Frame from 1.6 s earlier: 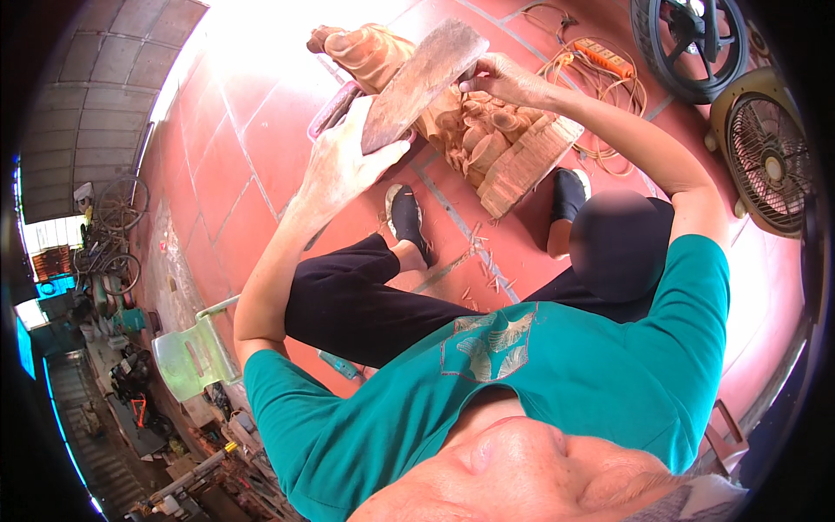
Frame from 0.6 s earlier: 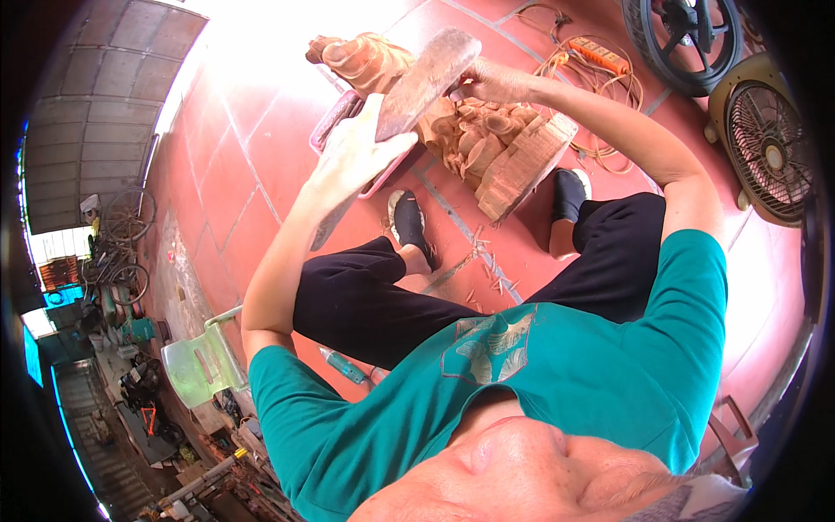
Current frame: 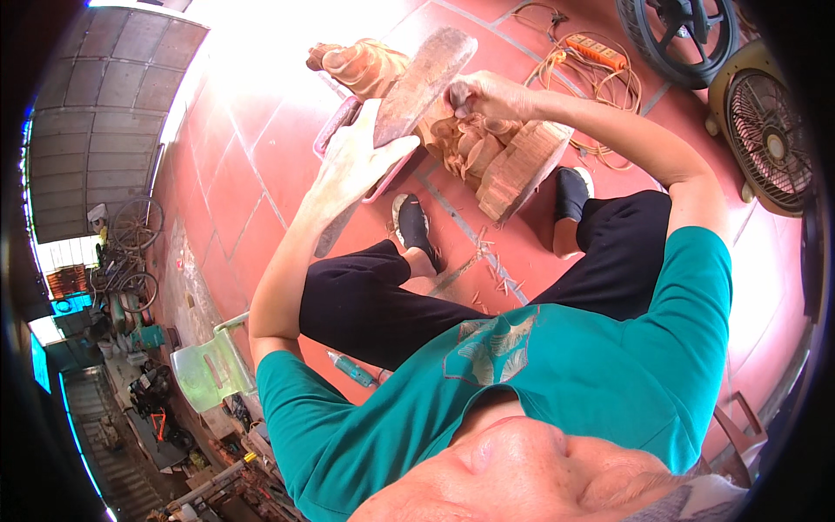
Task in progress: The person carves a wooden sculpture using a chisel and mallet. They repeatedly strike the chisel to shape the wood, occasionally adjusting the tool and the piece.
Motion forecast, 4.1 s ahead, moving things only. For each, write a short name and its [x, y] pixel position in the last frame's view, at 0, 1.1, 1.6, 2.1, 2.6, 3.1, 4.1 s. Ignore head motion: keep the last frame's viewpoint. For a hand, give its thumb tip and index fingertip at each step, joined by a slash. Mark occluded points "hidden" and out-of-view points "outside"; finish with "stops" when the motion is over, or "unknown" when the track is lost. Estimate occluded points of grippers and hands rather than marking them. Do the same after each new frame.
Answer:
flat wooden mallet: [398, 114] [392, 119] [395, 113] [384, 113] [385, 100] [383, 97] [376, 100]
wood-handled chisel: [462, 99] [453, 85] [458, 85] [456, 68] [451, 74] [451, 71] [439, 80]
left hand: [412, 141]/[385, 102] [409, 134]/[380, 103] [413, 132]/[383, 102] [402, 134]/[378, 108] [404, 124]/[376, 88] [402, 120]/[376, 84] [394, 115]/[371, 96]
right hand: [457, 114]/[454, 106] [444, 98]/[446, 88] [449, 100]/[451, 90] [446, 67]/[452, 62] [443, 88]/[454, 78] [439, 88]/[454, 73] [431, 93]/[442, 80]

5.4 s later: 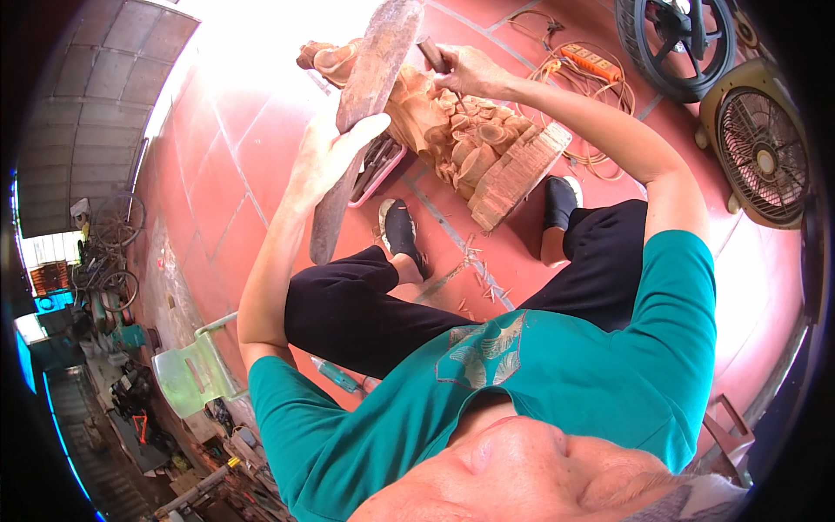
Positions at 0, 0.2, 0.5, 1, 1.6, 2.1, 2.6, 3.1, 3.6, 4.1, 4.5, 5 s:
wood-handled chisel: [442, 69] [447, 68] [441, 73] [434, 78] [430, 83] [427, 83] [425, 81] [426, 81] [440, 75] [442, 75] [437, 78] [434, 76]
right hand: [430, 77]/[433, 69] [434, 73]/[437, 64] [438, 80]/[445, 71] [431, 88]/[435, 75] [427, 94]/[423, 77] [427, 94]/[424, 79] [428, 94]/[426, 80] [430, 90]/[423, 77] [435, 90]/[441, 71] [434, 89]/[442, 70] [436, 89]/[439, 72] [429, 89]/[435, 78]

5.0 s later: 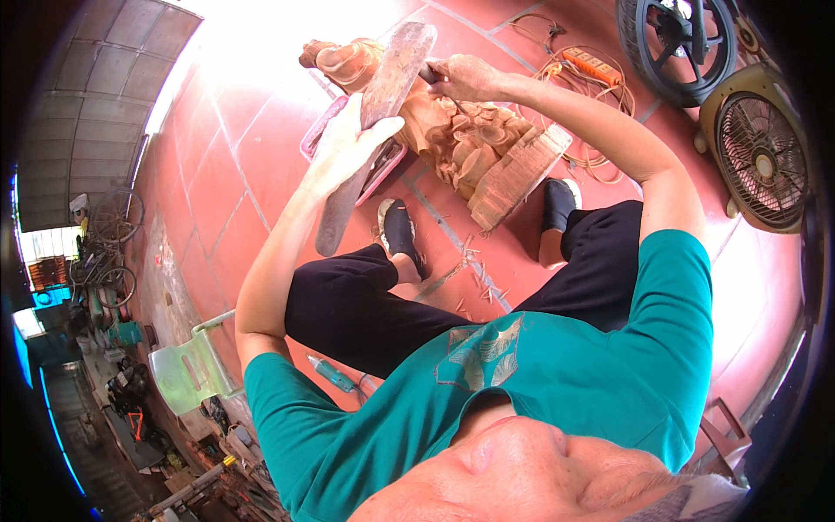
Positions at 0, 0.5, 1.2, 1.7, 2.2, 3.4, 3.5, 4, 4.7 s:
flat wooden mallet: [378, 110] [380, 94] [392, 97] [388, 99] [393, 96] [376, 67] [386, 67] [369, 74] [383, 72]
wood-handled chisel: [436, 77] [451, 72] [455, 76] [460, 73] [466, 71] [464, 78] [465, 77] [490, 67] [485, 68]
left hand: [397, 118]/[376, 94] [399, 108]/[375, 84] [415, 112]/[376, 76] [410, 116]/[377, 86] [418, 112]/[386, 89] [414, 82]/[374, 54] [414, 89]/[377, 61] [383, 84]/[379, 73] [402, 86]/[389, 65]
right hand: [431, 89]/[437, 78] [446, 80]/[452, 72] [445, 84]/[455, 76] [452, 77]/[455, 73] [458, 76]/[460, 74] [457, 86]/[458, 80] [457, 87]/[459, 81] [482, 69]/[477, 65] [474, 71]/[473, 69]

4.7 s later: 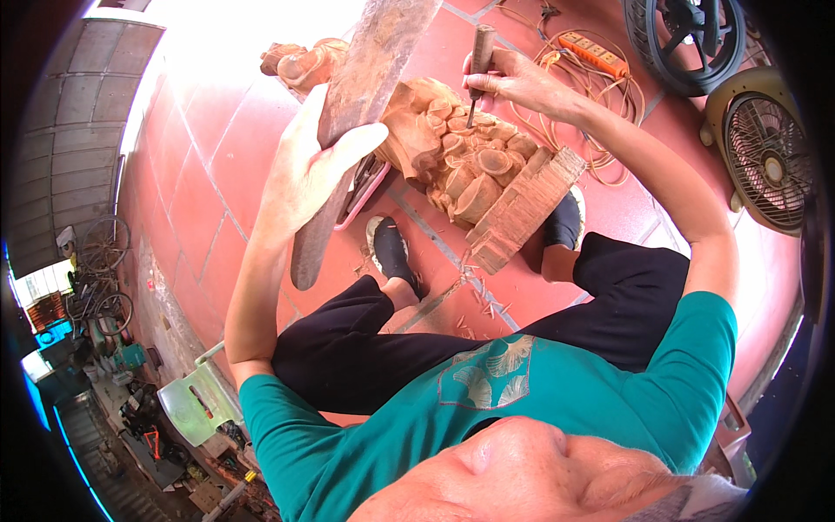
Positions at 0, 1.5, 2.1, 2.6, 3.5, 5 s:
flat wooden mallet: [351, 107] [371, 108] [391, 92] [395, 104] [280, 254] [370, 241]
wood-handled chisel: [478, 74] [480, 70] [471, 74] [470, 82] [516, 114] [513, 153]
left hand: [377, 127]/[358, 93] [397, 128]/[350, 82] [430, 105]/[390, 64] [432, 105]/[395, 59] [298, 229]/[303, 205] [407, 283]/[332, 191]
right hand: [465, 79]/[463, 75] [469, 73]/[466, 67] [459, 70]/[460, 73] [457, 75]/[460, 71] [498, 123]/[498, 109] [507, 180]/[504, 163]

